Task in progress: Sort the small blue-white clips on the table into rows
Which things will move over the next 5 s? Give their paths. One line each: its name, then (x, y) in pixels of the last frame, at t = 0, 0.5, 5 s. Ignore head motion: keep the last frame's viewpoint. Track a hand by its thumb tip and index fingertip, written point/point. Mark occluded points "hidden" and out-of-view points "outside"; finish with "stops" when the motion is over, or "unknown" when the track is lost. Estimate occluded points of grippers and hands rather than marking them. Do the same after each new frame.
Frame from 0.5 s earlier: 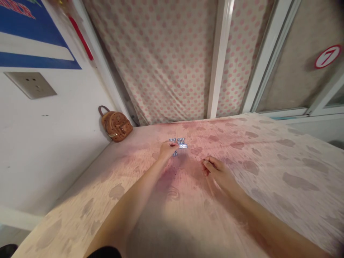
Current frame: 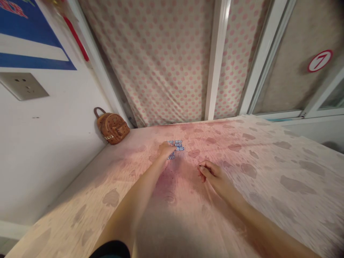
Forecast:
right hand: (199, 165)/(201, 174) (198, 167)/(199, 173) (194, 173)/(196, 178)

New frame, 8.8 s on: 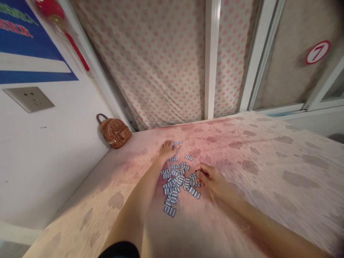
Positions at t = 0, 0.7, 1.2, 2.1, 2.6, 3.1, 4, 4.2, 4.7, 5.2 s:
bunch of blue-white clips: (177, 178) (178, 183) (177, 182) (177, 182) (177, 182) (177, 182) (177, 182) (177, 182) (185, 179) (187, 178)
left hand: (177, 145)/(173, 141) (182, 167)/(188, 164) (176, 143)/(179, 142) (177, 147)/(173, 148) (171, 155)/(166, 155) (169, 159)/(161, 161) (183, 146)/(179, 145) (181, 145)/(180, 145) (179, 177)/(179, 166) (199, 206)/(195, 181)
right hand: (197, 172)/(195, 177) (195, 174)/(193, 178) (195, 175)/(193, 179) (194, 179)/(191, 184) (193, 179)/(191, 184) (192, 181)/(191, 188) (193, 180)/(193, 188) (193, 180)/(192, 187) (203, 165)/(201, 169) (204, 164)/(201, 167)

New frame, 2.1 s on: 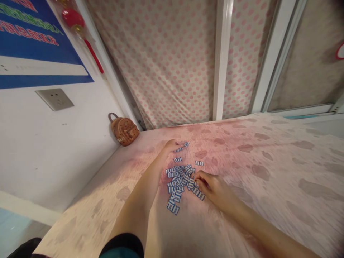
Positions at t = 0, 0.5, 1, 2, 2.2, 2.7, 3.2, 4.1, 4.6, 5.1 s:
bunch of blue-white clips: (181, 181) (181, 181) (181, 181) (181, 181) (181, 181) (189, 179) (191, 178) (188, 180) stops
left hand: (183, 148)/(179, 149) (177, 155)/(171, 155) (174, 158)/(167, 160) (189, 147)/(185, 145) (187, 146)/(186, 145) (183, 177)/(184, 166) (203, 208)/(200, 183) (215, 228)/(211, 195) (194, 199)/(192, 179) (188, 199)/(186, 182)
right hand: (198, 180)/(195, 185) (197, 180)/(195, 185) (197, 182)/(196, 189) (198, 181)/(197, 189) (198, 181)/(196, 188) (208, 166)/(206, 170) (209, 166)/(206, 169) (206, 168)/(203, 171) (205, 170)/(202, 172) (205, 170)/(201, 173)

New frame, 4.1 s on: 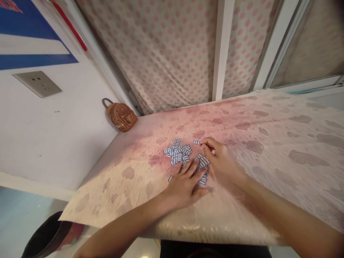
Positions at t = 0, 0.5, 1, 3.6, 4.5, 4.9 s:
left hand: (210, 193)/(207, 169) (192, 173)/(190, 157) (186, 173)/(185, 159) unknown
right hand: (203, 146)/(200, 148) (202, 147)/(199, 150) (201, 147)/(198, 150) (204, 141)/(208, 150) stops

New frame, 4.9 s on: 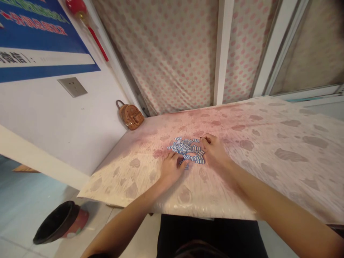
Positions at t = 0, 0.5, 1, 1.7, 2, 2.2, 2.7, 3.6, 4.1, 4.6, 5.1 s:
bunch of blue-white clips: (187, 149) (179, 144) stops
blue-white clip: hidden (188, 142) (199, 135) (195, 140) (193, 145) (191, 146) (191, 146) (190, 147) (189, 146) (184, 143) (183, 141)
blue-white clip: hidden hidden hidden (190, 145) (189, 145) (189, 146) (189, 146) (190, 147) (189, 146) (184, 143) (183, 141)
left hand: (187, 161)/(184, 159) (185, 145)/(184, 147) (197, 158)/(194, 155) (189, 147)/(188, 149) (189, 146)/(188, 149) (189, 146)/(189, 149) (189, 146)/(190, 150) (188, 146)/(188, 150) (188, 146)/(188, 149) (182, 143)/(182, 145) (179, 142)/(180, 143)
right hand: (201, 139)/(203, 144) (198, 140)/(198, 142) (201, 138)/(203, 143) (199, 140)/(201, 144) (196, 144)/(198, 147) (196, 145)/(198, 147) (195, 145)/(196, 148) (192, 149)/(186, 144) (193, 146)/(195, 152) (202, 151)/(205, 151) (207, 147)/(204, 144)

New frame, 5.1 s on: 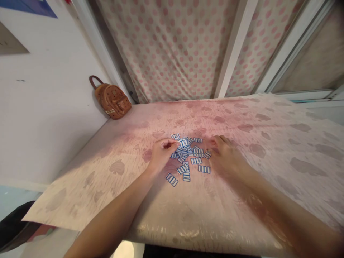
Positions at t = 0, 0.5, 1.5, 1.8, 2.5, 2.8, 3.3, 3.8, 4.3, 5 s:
blue-white clip: (184, 143) (185, 145) (191, 153) (192, 154) (195, 155) (194, 153) (194, 152) (193, 152) (192, 151) (184, 144)
blue-white clip: (184, 143) (185, 145) (191, 153) (192, 154) (195, 155) (194, 153) (194, 152) (193, 152) (192, 151) (184, 144)
blue-white clip: (206, 155) (197, 151) (194, 153) (194, 155) (197, 155) (195, 153) (194, 152) (194, 152) (192, 151) (184, 144)
left hand: (180, 143)/(180, 145) (181, 145)/(181, 146) (190, 152)/(190, 153) (192, 154)/(192, 155) (192, 153)/(191, 156) (190, 153)/(189, 154) (190, 152)/(189, 154) (190, 151)/(189, 153) (189, 150)/(188, 152) (180, 145)/(180, 146)
right hand: (212, 150)/(208, 146) (200, 153)/(196, 148) (198, 154)/(202, 159) (198, 154)/(200, 158) (196, 157)/(193, 149) (197, 157)/(189, 149) (197, 156)/(189, 150) (196, 157)/(190, 150) (199, 152)/(198, 157) (205, 168)/(205, 167)

